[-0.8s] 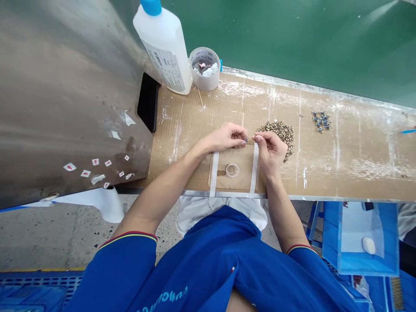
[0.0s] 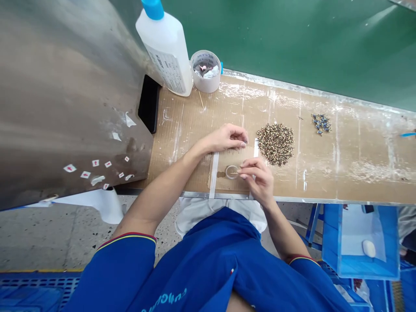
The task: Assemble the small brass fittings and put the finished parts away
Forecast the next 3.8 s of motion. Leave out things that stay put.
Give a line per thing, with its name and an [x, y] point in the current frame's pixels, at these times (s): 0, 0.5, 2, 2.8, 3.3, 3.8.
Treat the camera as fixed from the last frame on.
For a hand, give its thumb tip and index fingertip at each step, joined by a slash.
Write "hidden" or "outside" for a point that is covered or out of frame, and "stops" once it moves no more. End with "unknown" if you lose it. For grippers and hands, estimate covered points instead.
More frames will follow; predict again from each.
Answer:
small blue component: [246, 144] [246, 143] [246, 130] [244, 136] [244, 133] [245, 133]
small brass fitting: hidden [259, 144] [250, 128] [247, 134] [247, 131] [248, 130]
left hand: [246, 148]/[246, 145] [247, 148]/[245, 145] [246, 132]/[244, 137] [242, 137]/[238, 141] [245, 135]/[242, 139] [245, 133]/[237, 142]
right hand: [239, 174]/[234, 175] [261, 142]/[260, 146] [247, 128]/[249, 129] [244, 135]/[246, 137] [245, 132]/[246, 135] [246, 131]/[247, 135]

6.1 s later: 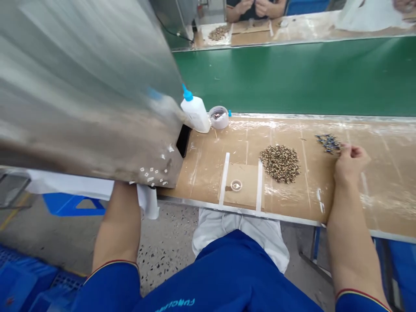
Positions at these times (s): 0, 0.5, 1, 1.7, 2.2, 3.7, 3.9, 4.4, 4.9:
thin wooden glue pick: [237, 185] [237, 185] [237, 185] [237, 185] [237, 185] [237, 185] [235, 186] [250, 160] [248, 158]
small blue component: hidden hidden [102, 243] [201, 137] [221, 139] [243, 160] stops
right hand: [344, 148]/[341, 147] [340, 150]/[338, 149] [342, 149]/[340, 150] [350, 150]/[346, 150] [347, 147]/[343, 151] [238, 184]/[237, 186] [232, 185]/[232, 187] [252, 152]/[254, 157] [249, 153]/[251, 157]

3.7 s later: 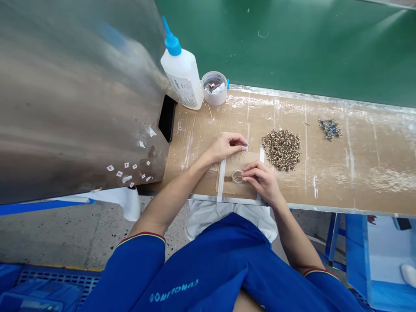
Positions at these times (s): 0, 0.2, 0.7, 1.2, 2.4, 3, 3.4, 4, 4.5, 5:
thin wooden glue pick: [239, 177] [236, 177] [256, 149] [252, 146] [253, 146] [239, 176] stops
small brass fitting: hidden hidden hidden hidden hidden hidden [261, 145] [251, 138] [247, 137] [247, 141]
right hand: [241, 176]/[240, 178] [235, 178]/[234, 179] [265, 141]/[262, 145] [258, 141]/[255, 144] [262, 142]/[260, 148] [253, 160]/[249, 159] [261, 143]/[259, 147] [249, 137]/[249, 138] [243, 138]/[247, 140] [243, 143]/[247, 145]

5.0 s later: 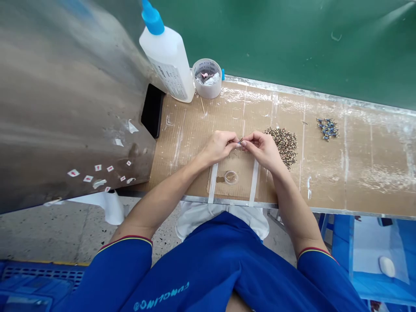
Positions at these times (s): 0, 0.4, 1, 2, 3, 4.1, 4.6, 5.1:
right hand: [237, 143]/[241, 145] [237, 146]/[241, 148] [238, 137]/[241, 140] [238, 138]/[242, 140] [239, 143]/[242, 146] [358, 134]/[338, 138] [359, 132]/[336, 139] [353, 131]/[334, 140]

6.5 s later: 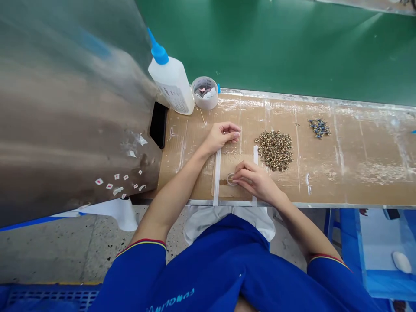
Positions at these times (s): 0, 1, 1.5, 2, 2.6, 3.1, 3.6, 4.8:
thin wooden glue pick: [232, 180] [252, 136] [248, 139] [247, 140] [247, 140] [250, 142] [233, 179] [233, 179]
small blue component: [239, 133] [243, 142] stops
left hand: [244, 136]/[239, 133] [248, 147]/[243, 144] stops
right hand: [232, 179]/[231, 182] [258, 128]/[256, 132] [250, 132]/[250, 137] [248, 133]/[249, 139] [248, 135]/[247, 141] [255, 138]/[253, 142] [238, 179]/[231, 173] [259, 138]/[260, 137]

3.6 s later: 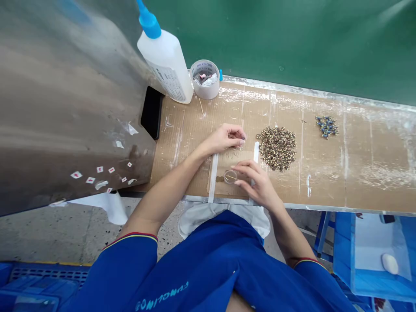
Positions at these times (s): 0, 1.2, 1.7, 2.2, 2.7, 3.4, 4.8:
small brass fitting: hidden [262, 130] [258, 130] [254, 131] [251, 132] [248, 135] [249, 136]
right hand: [236, 177]/[229, 170] [261, 133]/[263, 132] [258, 131]/[252, 132] [253, 133]/[248, 131] [249, 133]/[251, 133] [246, 138]/[249, 139] [245, 139]/[249, 141]

